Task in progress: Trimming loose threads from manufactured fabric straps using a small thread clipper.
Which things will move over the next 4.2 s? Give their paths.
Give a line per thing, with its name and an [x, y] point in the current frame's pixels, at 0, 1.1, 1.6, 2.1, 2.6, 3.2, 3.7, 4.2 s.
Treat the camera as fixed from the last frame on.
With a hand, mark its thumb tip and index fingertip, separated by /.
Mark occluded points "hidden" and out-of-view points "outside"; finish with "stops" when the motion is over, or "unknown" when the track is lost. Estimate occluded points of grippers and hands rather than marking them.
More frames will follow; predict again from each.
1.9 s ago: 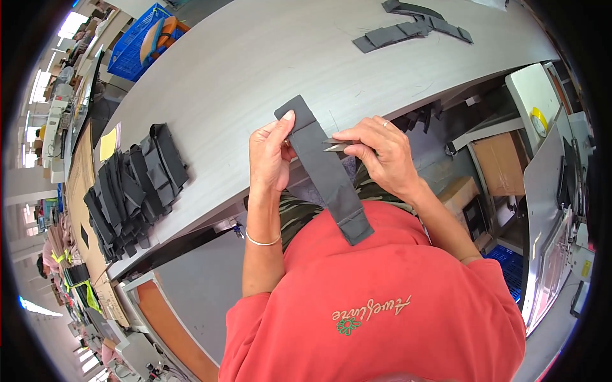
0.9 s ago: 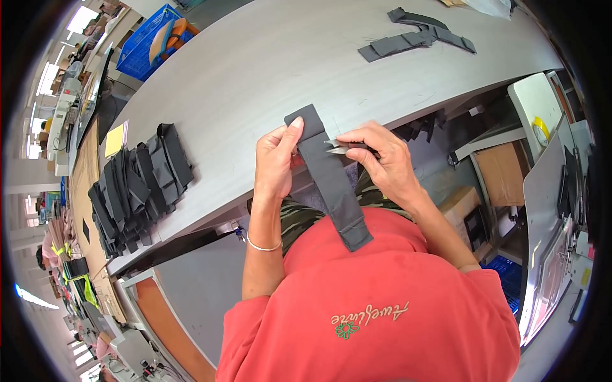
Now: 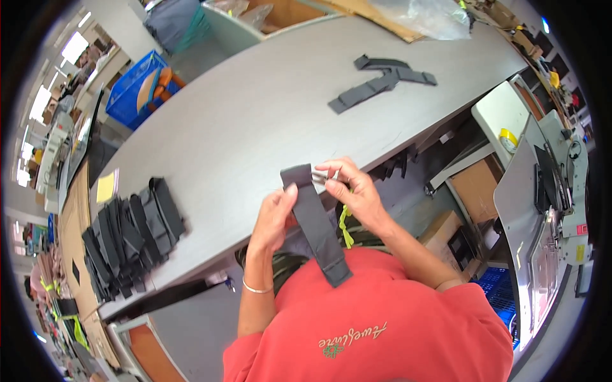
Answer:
dark grey fabric strap: [316, 224] [306, 182] [304, 162] [276, 158] [282, 164] [285, 171] stops
black thread clipper with yellow ribbon: [325, 179] [349, 164] [343, 169] [316, 187] [319, 180] [316, 190] [321, 182] [330, 179]
left hand: [295, 185]/[307, 190] [297, 196]/[312, 171] [282, 178]/[266, 156] [275, 154]/[272, 153] [273, 165]/[277, 153] [275, 170]/[281, 156] [270, 176]/[272, 155] [275, 182]/[274, 159]
right hand: [323, 187]/[317, 169] [328, 179]/[325, 161] [328, 179]/[319, 161] [318, 190]/[300, 173] [314, 186]/[303, 169] [310, 194]/[302, 183] [322, 189]/[304, 176] [325, 183]/[311, 172]

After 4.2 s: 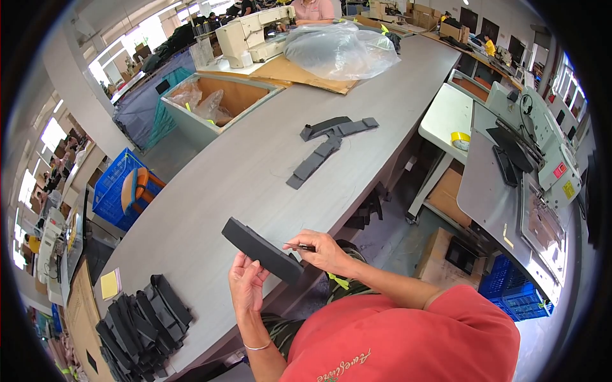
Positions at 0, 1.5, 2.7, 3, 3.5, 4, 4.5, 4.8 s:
dark grey fabric strap: [261, 250] [262, 252] [255, 244] [249, 246] [245, 255] [255, 250] [264, 237] [266, 244]
black thread clipper with yellow ribbon: [302, 247] [301, 237] [292, 256] [292, 257] [286, 266] hidden hidden hidden
left hand: [256, 262]/[251, 244] [257, 255]/[253, 246] [259, 245]/[252, 240] [254, 247]/[245, 243] [241, 252]/[231, 249] [247, 248]/[236, 247] [255, 234]/[248, 236] [261, 236]/[252, 235]
right hand: [299, 252]/[284, 246] [300, 244]/[291, 237] [296, 258]/[284, 253] [296, 259]/[282, 253] [276, 267]/[266, 278] [254, 360]/outside [233, 355]/[250, 379] [215, 358]/[231, 375]

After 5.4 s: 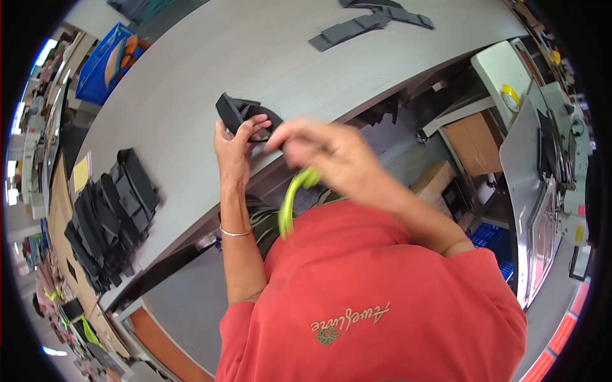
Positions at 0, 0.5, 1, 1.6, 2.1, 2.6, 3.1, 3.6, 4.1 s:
dark grey fabric strap: [246, 115] [245, 119] [247, 118] [251, 117] [255, 127] [259, 139] [257, 151] [262, 130] [252, 128]
black thread clipper with yellow ribbon: [314, 145] [299, 137] [282, 135] [281, 132] [296, 128] [469, 207] [403, 150] [347, 113] [309, 94]
left hand: [249, 119]/[241, 116] [257, 126]/[241, 112] [265, 128]/[243, 112] [270, 130]/[247, 109] [254, 122]/[234, 104] [242, 130]/[223, 108] [248, 136]/[233, 105] [242, 131]/[229, 95] [244, 119]/[231, 90]
right hand: [287, 157]/[275, 148] [306, 142]/[304, 130] [294, 137]/[294, 133] [292, 134]/[294, 131] [298, 130]/[300, 126] [491, 219]/[460, 195] [533, 314]/[499, 326] [569, 216]/[482, 275] [296, 111]/[284, 78]

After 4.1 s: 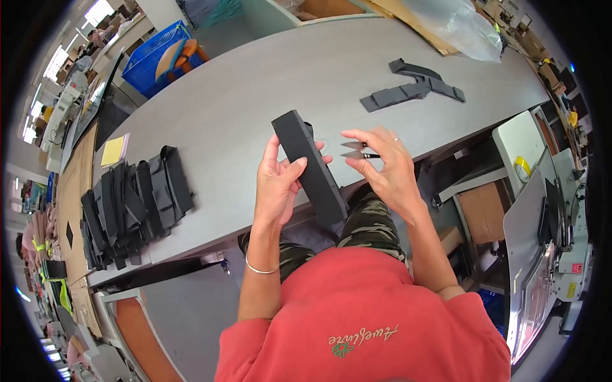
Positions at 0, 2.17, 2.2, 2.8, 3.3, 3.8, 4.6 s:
dark grey fabric strap: [309, 166] [315, 191] [316, 191] [319, 199] [316, 202] [319, 206] [324, 201]
black thread clipper with yellow ribbon: [363, 150] [349, 144] [349, 143] [356, 142] [352, 155] [369, 148] [361, 151]
left hand: [306, 157]/[297, 129] [323, 171]/[318, 143] [324, 172]/[318, 143] [330, 178]/[331, 151] [324, 175]/[330, 166] [330, 178]/[335, 169] [335, 180]/[336, 157]
right hand: [350, 161]/[348, 133] [346, 148]/[346, 141] [347, 148]/[346, 141] [360, 150]/[337, 144] [352, 162]/[329, 152] [365, 154]/[355, 139] [353, 161]/[352, 140]

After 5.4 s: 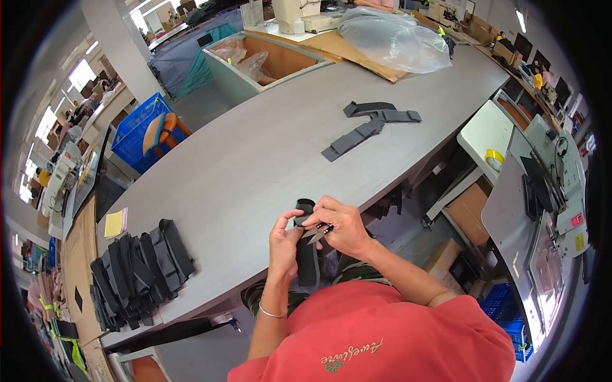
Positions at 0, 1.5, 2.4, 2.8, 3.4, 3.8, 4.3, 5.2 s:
dark grey fabric strap: [306, 244] [294, 211] [291, 220] [293, 222] [300, 226] [297, 212] [296, 224] [301, 226]
black thread clipper with yellow ribbon: [319, 232] [310, 215] [323, 207] [322, 210] [323, 207] [328, 189] [313, 217] [318, 203]
left hand: [303, 224]/[305, 215] [299, 219]/[287, 189] [291, 222]/[284, 193] [293, 223]/[287, 195] [305, 230]/[298, 218] [300, 227]/[284, 199] [283, 206]/[291, 208] [287, 210]/[293, 213]
right hand: [319, 226]/[308, 222] [308, 216]/[307, 211] [319, 211]/[317, 204] [317, 214]/[315, 208] [310, 203]/[309, 188] [310, 191]/[309, 183] [308, 208]/[294, 201] [324, 204]/[311, 196]

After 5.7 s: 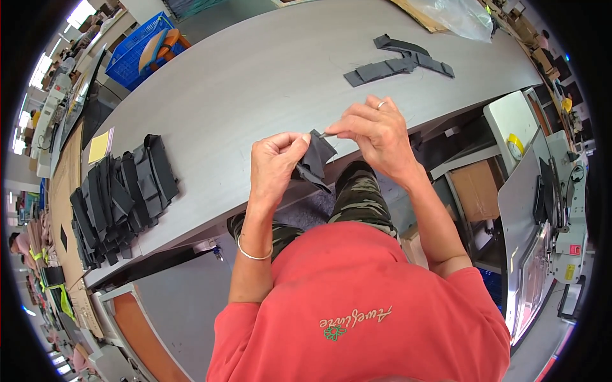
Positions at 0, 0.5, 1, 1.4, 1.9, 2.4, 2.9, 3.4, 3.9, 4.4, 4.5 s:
dark grey fabric strap: [316, 159] [307, 153] [305, 153] [304, 153] [301, 155] [306, 142] [307, 137] [291, 134] [284, 120] stops
black thread clipper with yellow ribbon: [333, 134] [341, 138] [337, 138] [336, 141] [339, 135] [339, 153] [350, 152] [377, 142] [354, 133] [340, 135] [344, 131]
left hand: [304, 134]/[310, 143] [294, 129]/[296, 145] [292, 128]/[295, 145] [292, 129]/[294, 146] [292, 135]/[292, 143] [308, 155]/[299, 146] [306, 154]/[304, 146] [291, 158]/[292, 152] [287, 137]/[277, 132] stops
right hand: [341, 131]/[334, 128] [354, 136]/[341, 130] [352, 136]/[340, 132] [350, 138]/[339, 135] [349, 133]/[342, 130] [319, 159]/[316, 149] [323, 153]/[322, 156] [349, 136]/[348, 143] [347, 138]/[339, 124] [338, 137]/[330, 129] [341, 136]/[335, 126]

